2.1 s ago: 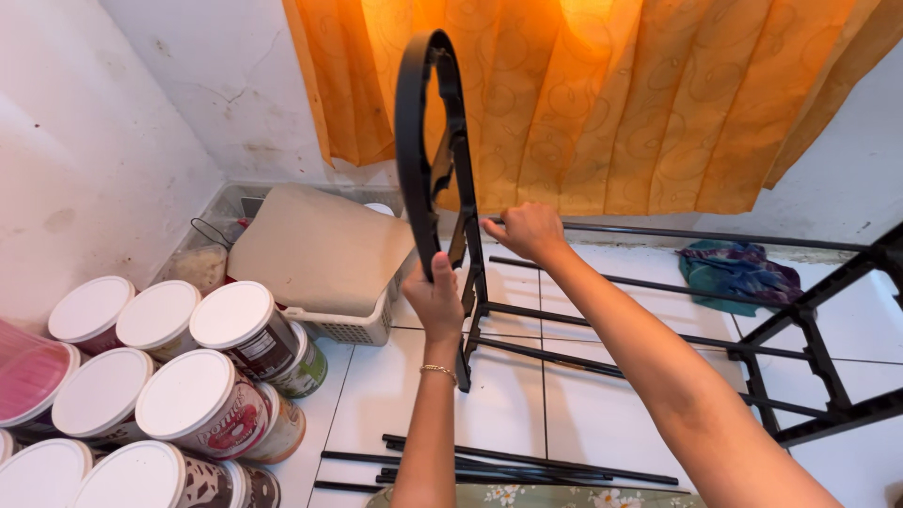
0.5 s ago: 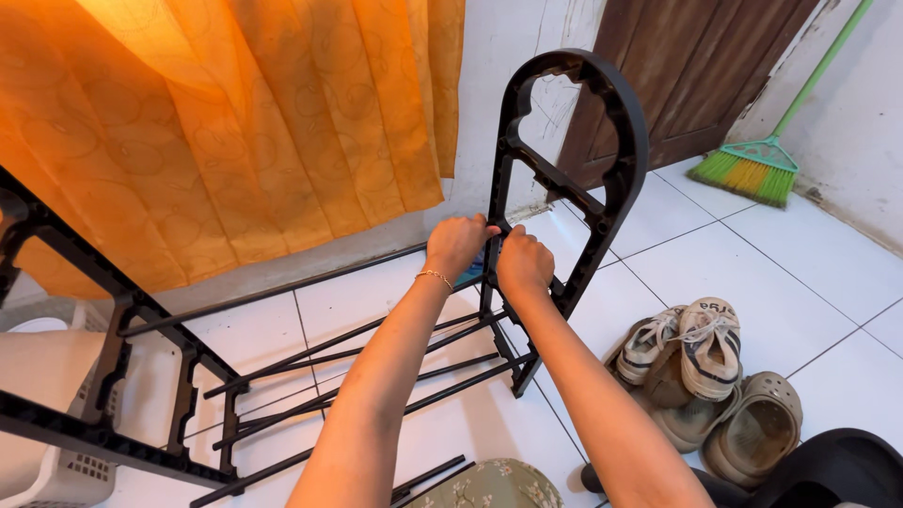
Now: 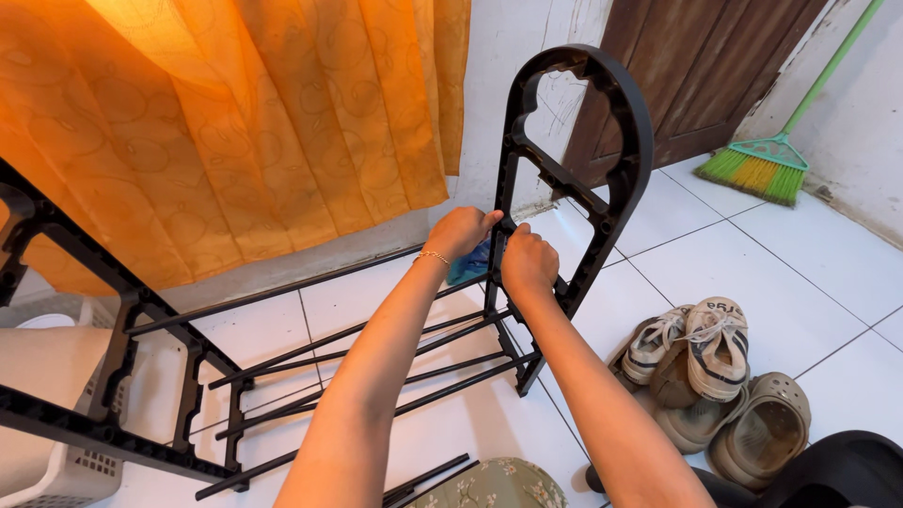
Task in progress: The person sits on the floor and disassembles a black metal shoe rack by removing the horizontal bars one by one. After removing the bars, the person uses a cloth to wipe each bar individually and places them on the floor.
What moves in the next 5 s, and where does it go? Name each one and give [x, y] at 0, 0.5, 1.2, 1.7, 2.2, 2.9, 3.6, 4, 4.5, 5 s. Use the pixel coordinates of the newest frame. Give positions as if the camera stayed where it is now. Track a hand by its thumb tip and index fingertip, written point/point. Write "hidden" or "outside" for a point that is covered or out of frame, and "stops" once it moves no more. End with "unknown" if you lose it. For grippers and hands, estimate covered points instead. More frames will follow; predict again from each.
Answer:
black arched rack side frame: [99, 360] [99, 360] [99, 360] [99, 360] [99, 360] [59, 383] [93, 360] stops
black arched rack side frame: [564, 205] [569, 189] [518, 263] [518, 263] [518, 263] [518, 263] [518, 263] [508, 211] [510, 209] [563, 221]
black metal bar: [303, 282] [310, 285] outside outside outside outside outside hidden hidden hidden
black metal bar: [402, 409] [402, 409] [402, 409] [402, 409] [402, 409] [402, 387] [379, 412] [376, 419] [377, 424] [369, 458]
left hand: [503, 215]/[479, 241] [512, 234]/[485, 240] outside/[569, 501] [393, 505]/[396, 491] [286, 488]/[263, 487] [179, 460]/[167, 442] [421, 415]/[412, 397] [523, 341]/[513, 362] [521, 332]/[516, 366] [526, 353]/[488, 382]
right hand: [516, 249]/[523, 242] [513, 235]/[525, 225] [430, 462]/[438, 424] [439, 457]/[444, 426] [299, 461]/[288, 428] [214, 471]/[240, 455] [529, 347]/[547, 339] [537, 340]/[522, 345] [543, 340]/[519, 345] [561, 338]/[532, 346]

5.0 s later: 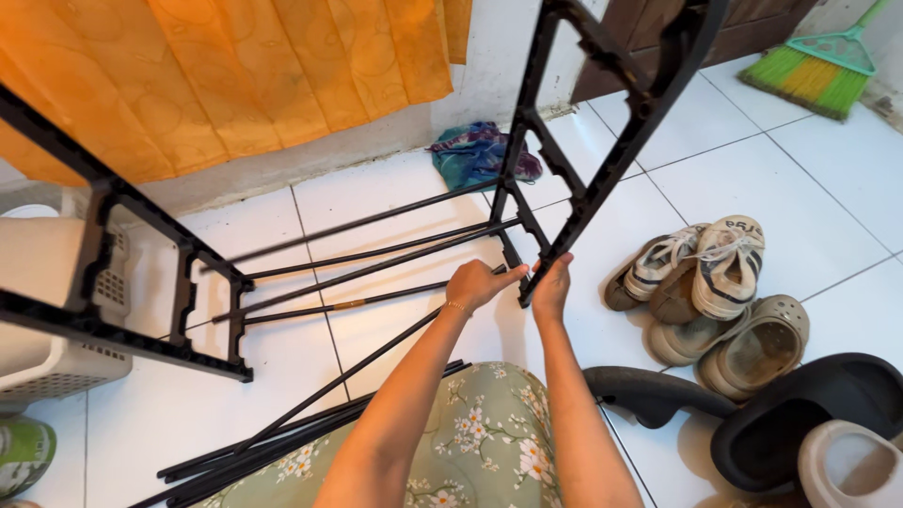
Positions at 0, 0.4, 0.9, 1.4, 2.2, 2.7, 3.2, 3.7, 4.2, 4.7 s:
black arched rack side frame: [586, 127] [547, 143] [536, 132] [550, 95] [562, 120] [568, 99] [582, 92] [575, 113] [423, 228] [423, 228]
black metal bar: [370, 360] [324, 418] [300, 422] hidden hidden hidden hidden hidden hidden hidden
black metal bar: [367, 271] [367, 271] [367, 271] [358, 271] [332, 341] stops
black metal bar: [353, 226] [353, 226] [353, 226] [353, 226] [353, 226] [349, 220] [338, 230] [403, 288] [412, 407] [297, 413]
left hand: [530, 270]/[490, 297] [478, 367]/[453, 387] [385, 361]/[376, 352] [493, 230]/[482, 224] [484, 285]/[472, 301] [482, 207]/[475, 195] [504, 183]/[487, 193] [550, 288]/[544, 280] [580, 414]/[551, 386] [420, 389]/[420, 376]
right hand: [568, 258]/[538, 265] [556, 256]/[534, 261] [531, 258]/[555, 250] [526, 233]/[528, 232] [531, 244]/[530, 232] [531, 245]/[530, 232] [539, 242]/[533, 232] [540, 241]/[544, 232] [536, 303]/[538, 297] [382, 328]/[382, 320]

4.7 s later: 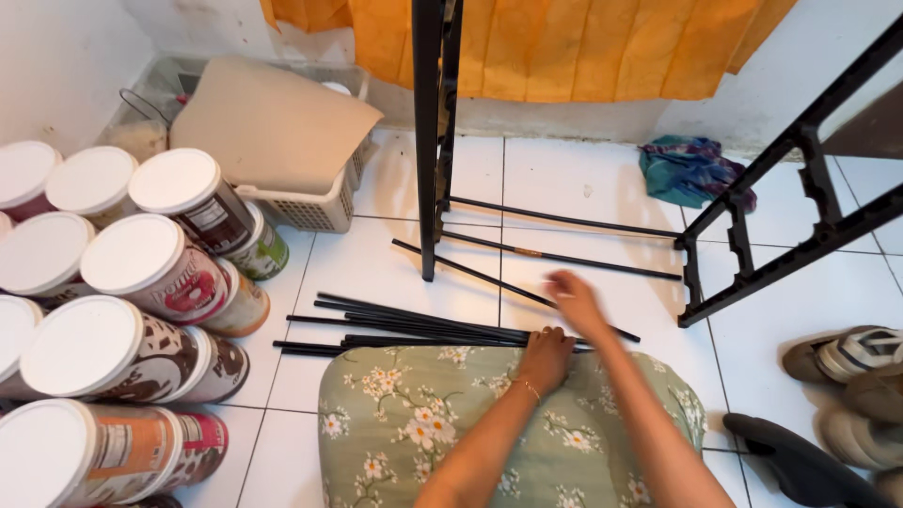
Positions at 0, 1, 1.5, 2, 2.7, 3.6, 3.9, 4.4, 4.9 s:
black arched rack side frame: [435, 113] [438, 73] [425, 56] [401, 67] [401, 79] [372, 68] [379, 75] [421, 78] [400, 74]
black metal bar: [515, 289] [527, 320] [512, 276] [512, 276] [512, 276] hidden hidden hidden hidden
black metal bar with tan tape: [557, 258] [557, 258] [571, 244] [575, 249] [576, 243] [546, 286] stops
black metal bar: [564, 220] [564, 220] [564, 220] [564, 220] [564, 220] [572, 207] [572, 212] [581, 228] [578, 241]
left hand: [567, 356]/[570, 345] [436, 223]/[419, 191] [440, 230]/[432, 220] [433, 237]/[414, 232] [425, 235]/[407, 231] [422, 231]/[415, 233] [421, 234]/[413, 235] [423, 233]/[412, 234] [398, 197]/[393, 200]
right hand: [553, 287]/[553, 281] [526, 320]/[517, 307] [446, 234]/[455, 230] [440, 234]/[457, 233] [444, 245]/[473, 255] [442, 192]/[456, 194] [440, 195]/[457, 200] [445, 209]/[466, 222] [500, 257]/[513, 240]

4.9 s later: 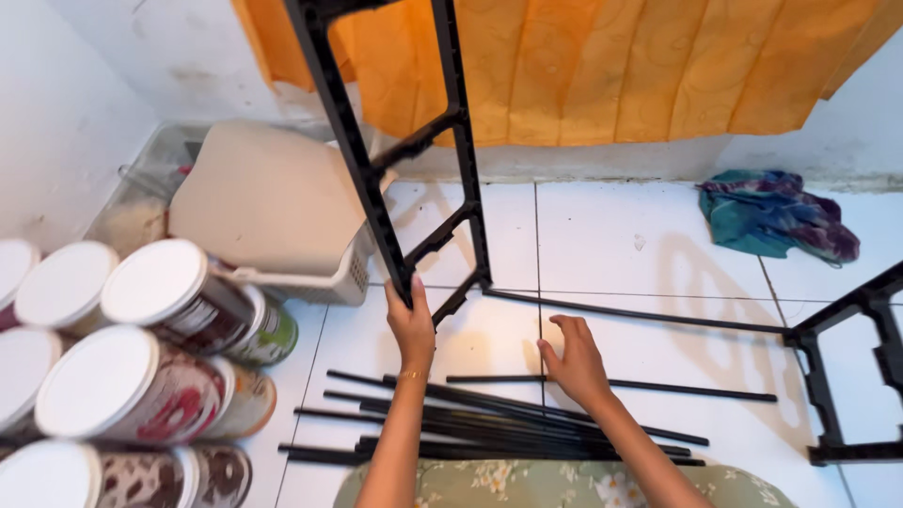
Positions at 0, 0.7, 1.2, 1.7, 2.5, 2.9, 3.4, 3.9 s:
black arched rack side frame: [412, 148] [366, 228] [341, 226] stops
black arched rack side frame: [854, 374] [854, 374] outside outside outside outside [491, 283] [322, 191]
black metal bar: [635, 313] [635, 313] [635, 313] [567, 331] [560, 338] [560, 382] stops
left hand: [416, 282]/[411, 282] [401, 294]/[415, 313] [467, 337]/[430, 325] [752, 344]/[738, 322] [724, 361]/[702, 340] [523, 402]/[509, 381] [361, 423]/[367, 417] [395, 422]/[405, 411]
right hand: [540, 341]/[554, 319] [767, 405]/[790, 405] [894, 394]/[901, 407] outside/[896, 435] outside outside [536, 312]/[603, 307] [351, 221]/[354, 213]

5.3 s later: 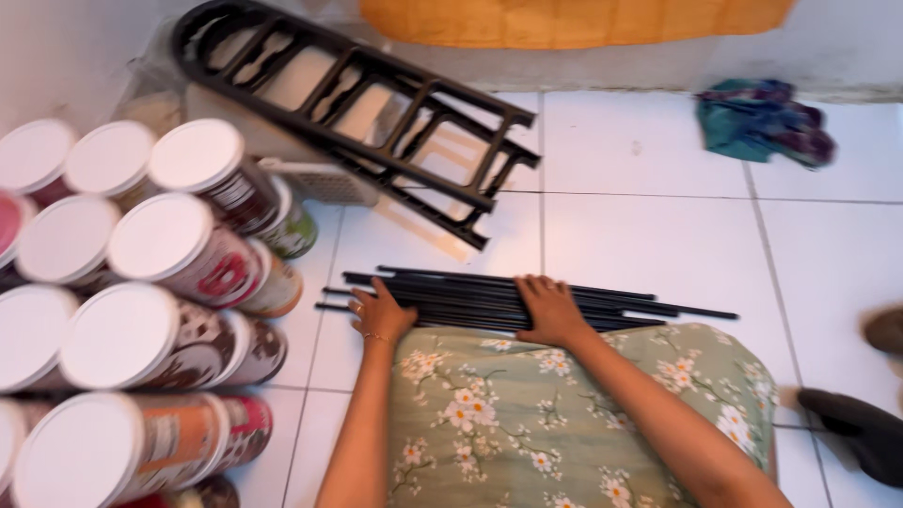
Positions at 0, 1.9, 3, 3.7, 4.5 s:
teal and purple cloth: [763, 123] [755, 135] [590, 164] [639, 181] [692, 166]
bundle of black metal bars: [480, 302] [505, 263] [531, 244] stops
left hand: [413, 312]/[376, 283] [507, 291]/[493, 250] [474, 290]/[482, 271] [505, 301]/[489, 259] [498, 304]/[484, 273]
right hand: [518, 340]/[517, 277] [680, 130]/[686, 127] [546, 127]/[556, 113] [531, 205]/[522, 202] [726, 113]/[725, 102]

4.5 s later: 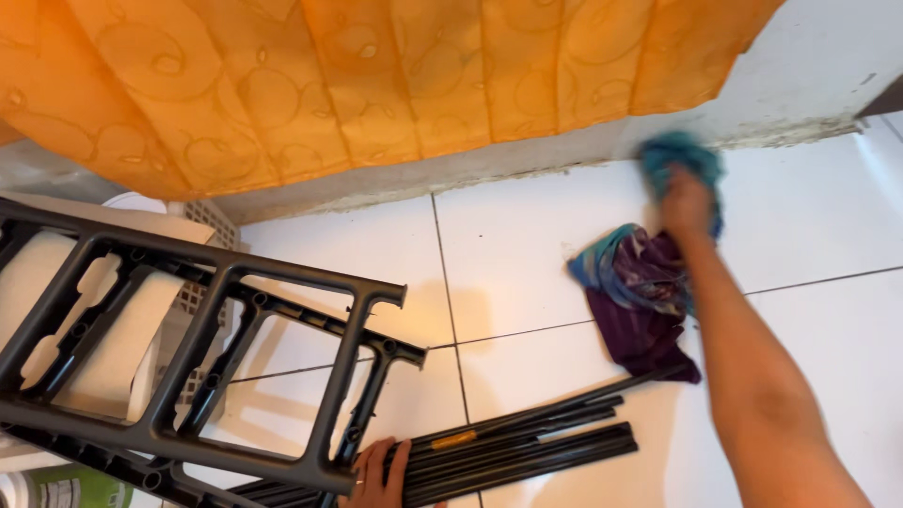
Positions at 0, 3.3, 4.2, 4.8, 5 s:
teal and purple cloth: [649, 261] outside [845, 394] [764, 376] [742, 359]
bundle of black metal bars: [466, 459] [466, 459] [466, 459] [425, 463] [438, 444]
right hand: [674, 179]/[670, 164] outside outside [654, 448]/[678, 393] [666, 442]/[669, 407]

